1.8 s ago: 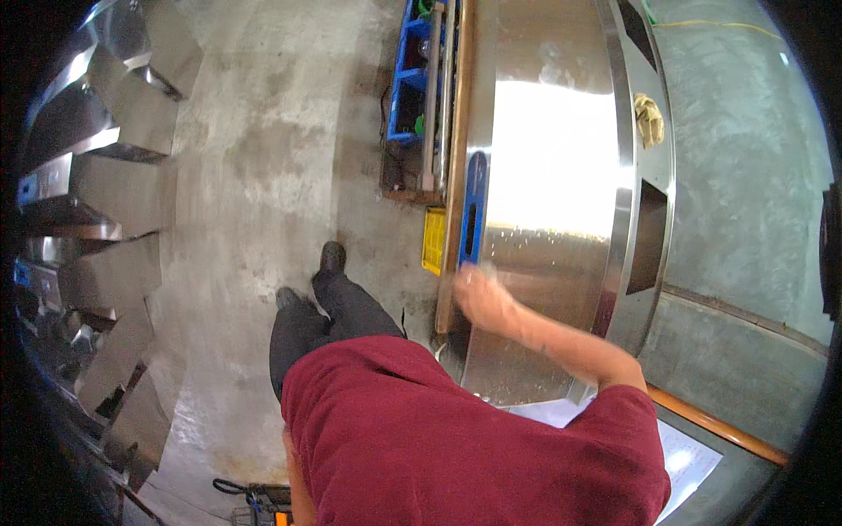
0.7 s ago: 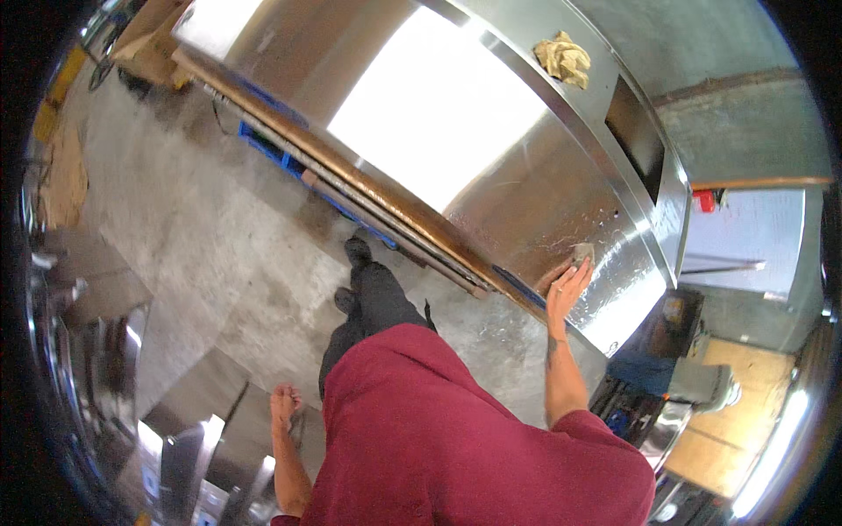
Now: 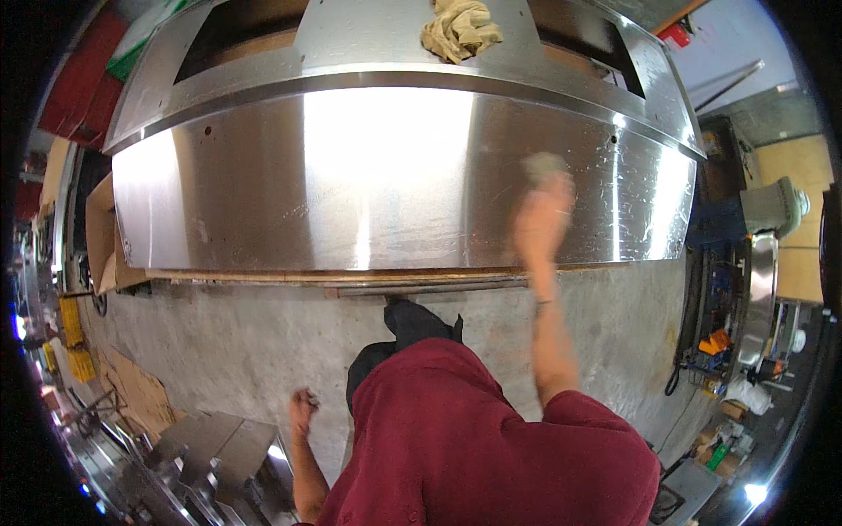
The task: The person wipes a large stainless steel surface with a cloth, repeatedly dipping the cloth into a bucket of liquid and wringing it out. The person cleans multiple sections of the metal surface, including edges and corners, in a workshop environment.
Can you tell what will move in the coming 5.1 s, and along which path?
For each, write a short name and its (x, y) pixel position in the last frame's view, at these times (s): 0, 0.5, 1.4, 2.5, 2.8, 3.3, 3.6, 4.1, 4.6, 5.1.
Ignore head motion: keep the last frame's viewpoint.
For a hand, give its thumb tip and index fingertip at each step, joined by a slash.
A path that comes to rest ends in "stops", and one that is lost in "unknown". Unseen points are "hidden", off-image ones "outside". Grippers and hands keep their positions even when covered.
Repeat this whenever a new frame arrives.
small grey wiping rag: (545, 168) (257, 189) (430, 97) (293, 217) (528, 237) (157, 162) (382, 108) (274, 110) (149, 151) (172, 145)
left hand: (305, 387)/(310, 388) (287, 379)/(291, 379) (282, 378)/(283, 377) (226, 298)/(233, 299) (211, 381)/(215, 384) (247, 392)/(253, 393) (259, 386)/(264, 386) (265, 389)/(272, 389) (228, 389)/(238, 390) (233, 382)/(241, 383)
right hand: (531, 203)/(543, 184) (271, 207)/(265, 178) (400, 121)/(425, 97) (306, 259)/(306, 233) (510, 232)/(534, 230) (153, 187)/(147, 167) (376, 130)/(360, 99) (264, 132)/(268, 104) (157, 166)/(147, 153) (174, 159)/(167, 136)

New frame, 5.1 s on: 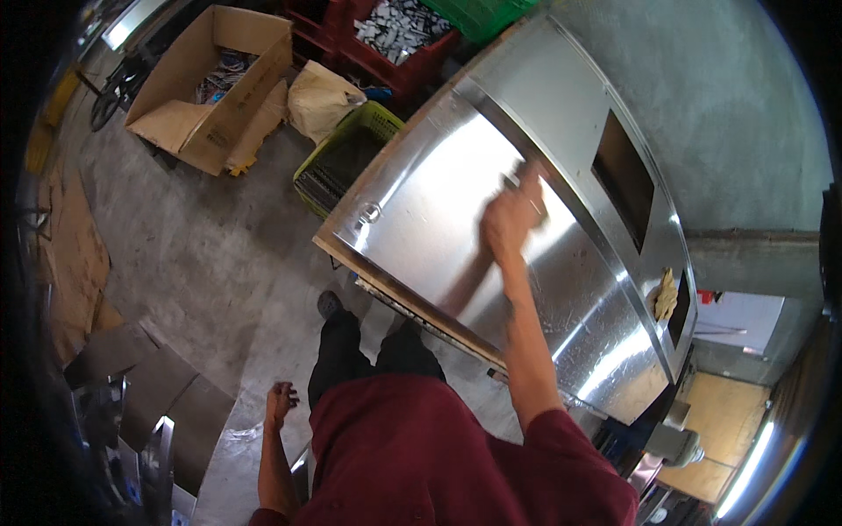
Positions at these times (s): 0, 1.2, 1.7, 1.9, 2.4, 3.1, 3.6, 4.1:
small grey wiping rag: (526, 188) (359, 198) (406, 201) (391, 207) (379, 206) (363, 168) (378, 216) (345, 203)
left hand: (287, 382)/(291, 384) (302, 411)/(308, 410) (384, 438)/(386, 436) (394, 446)/(394, 440) (407, 454)/(409, 450) (410, 459)/(411, 453) (410, 461)/(411, 456) (399, 471)/(401, 463)
right hand: (510, 195)/(527, 170) (365, 220)/(348, 206) (404, 223)/(391, 203) (386, 237)/(368, 223) (369, 231)/(346, 219) (359, 185)/(351, 180) (382, 254)/(360, 246) (332, 235)/(319, 222)

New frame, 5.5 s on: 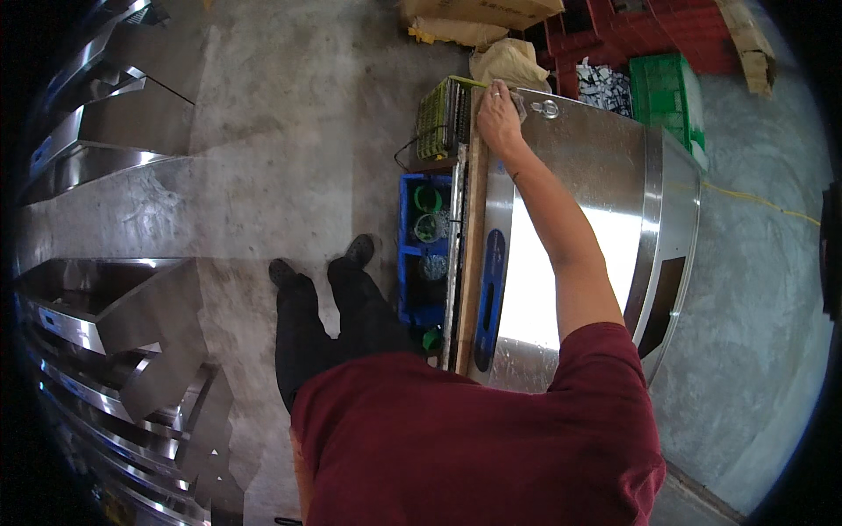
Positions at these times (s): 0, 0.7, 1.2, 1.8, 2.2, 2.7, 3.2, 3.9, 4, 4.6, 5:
small grey wiping rag: (513, 103) (521, 278) (522, 324) (498, 392) (465, 448) (516, 397) (538, 127) (632, 142) (627, 131) (592, 142) (661, 164)
left hand: (300, 409)/(308, 409) (299, 404)/(308, 403) (291, 439)/(297, 437) (312, 453)/(316, 448) (284, 454)/(288, 449) (277, 433)/(281, 429) (234, 334)/(240, 334) (291, 6)/(286, 16) outside/(302, 2) (387, 18)/(381, 25) (396, 3)/(389, 10)
right hand: (485, 121)/(489, 100) (485, 287)/(486, 261) (494, 327)/(490, 306) (473, 392)/(475, 372) (465, 463)/(462, 449) (501, 396)/(519, 390) (508, 146)/(533, 127) (606, 136)/(621, 131) (601, 134)/(614, 125) (573, 139)/(584, 143) (635, 160)/(646, 159)

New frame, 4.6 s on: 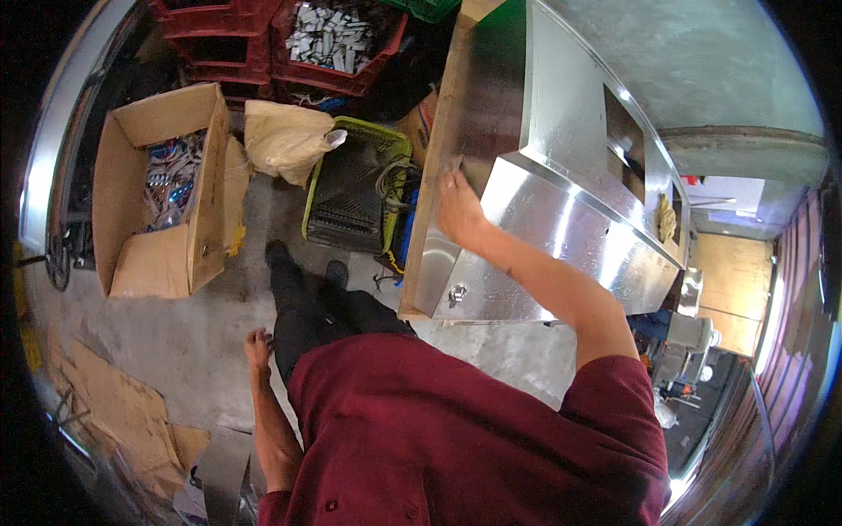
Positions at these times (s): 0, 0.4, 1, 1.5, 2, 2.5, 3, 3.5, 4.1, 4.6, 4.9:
small grey wiping rag: (455, 166) (505, 66) (481, 98) (454, 217) (426, 297) (478, 166) (503, 60) (480, 33) (468, 84) (455, 128) (408, 330)
left hand: (259, 327)/(264, 328) (232, 312)/(239, 314) (211, 299)/(220, 301) (226, 335)/(233, 333) (247, 360)/(250, 356) (231, 276)/(241, 280) (204, 203)/(211, 206) (201, 192)/(210, 205) (204, 214)/(213, 225) (200, 221)/(205, 229) (226, 221)/(229, 225)
right hand: (452, 200)/(452, 174) (492, 112)/(491, 85) (466, 145)/(467, 120) (453, 250)/(450, 220) (421, 323)/(422, 308) (484, 217)/(477, 201) (494, 90)/(493, 71) (476, 60)/(474, 50) (460, 114)/(458, 91) (435, 160)/(444, 131) (389, 356)/(397, 330)

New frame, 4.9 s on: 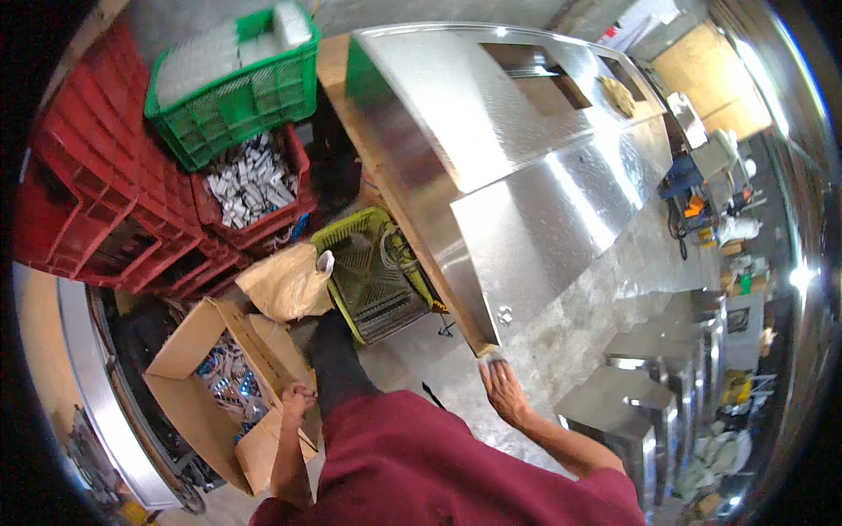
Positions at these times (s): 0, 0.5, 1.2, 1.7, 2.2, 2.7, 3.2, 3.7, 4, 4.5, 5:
small grey wiping rag: (492, 358) hidden hidden hidden (669, 222) (634, 131) hidden hidden hidden hidden hidden
tan chamois cloth: (617, 95) (617, 95) (617, 95) (579, 86) (592, 58) (680, 108) (688, 128) (705, 128) (694, 135) (684, 133) (701, 116)
left hand: (299, 382)/(303, 382) (376, 392)/(375, 394) (619, 120)/(612, 112) (586, 77)/(570, 62) (592, 51)/(579, 45) (686, 116)/(680, 110) (687, 133)/(684, 130) (695, 131)/(691, 129) (683, 123)/(678, 125) (679, 121)/(676, 121) (699, 105)/(695, 99)
right hand: (493, 386)/(484, 364) (520, 448)/(533, 431) (566, 418)/(561, 424) (660, 325)/(656, 331) (670, 215)/(666, 219) (641, 131)/(636, 135) (685, 124)/(681, 120) (714, 121)/(713, 117) (708, 127)/(701, 124) (688, 135)/(685, 136) (703, 117)/(702, 112)

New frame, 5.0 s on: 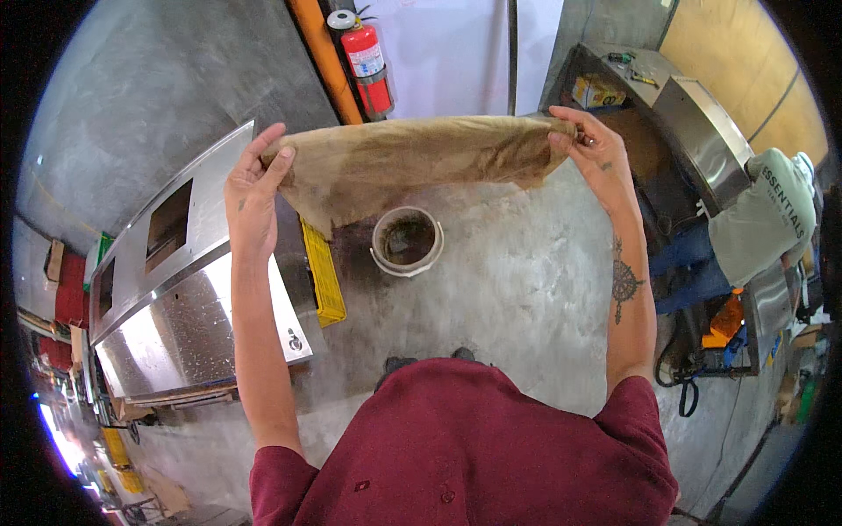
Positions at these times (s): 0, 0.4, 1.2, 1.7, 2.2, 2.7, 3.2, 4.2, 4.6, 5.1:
tan chamois cloth: (414, 160) (400, 114) (377, 137) (379, 141) (417, 215) (452, 206) (430, 274) (441, 302) (402, 239) (369, 167)
left hand: (290, 150)/(282, 129) (233, 95)/(223, 77) (194, 110)/(191, 95) (204, 113)/(207, 107) (377, 164)/(388, 153) (393, 205)/(404, 185) (392, 260)/(387, 257) (427, 262)/(442, 246) (350, 223)/(414, 188) (376, 138)/(378, 157)
right hand: (552, 133)/(552, 109) (587, 62)/(582, 40) (587, 73)/(582, 45) (581, 65)/(569, 61) (423, 173)/(422, 151) (523, 131)/(491, 121) (466, 260)/(470, 246) (499, 257)/(415, 290) (418, 255)/(396, 267) (369, 209)/(377, 209)

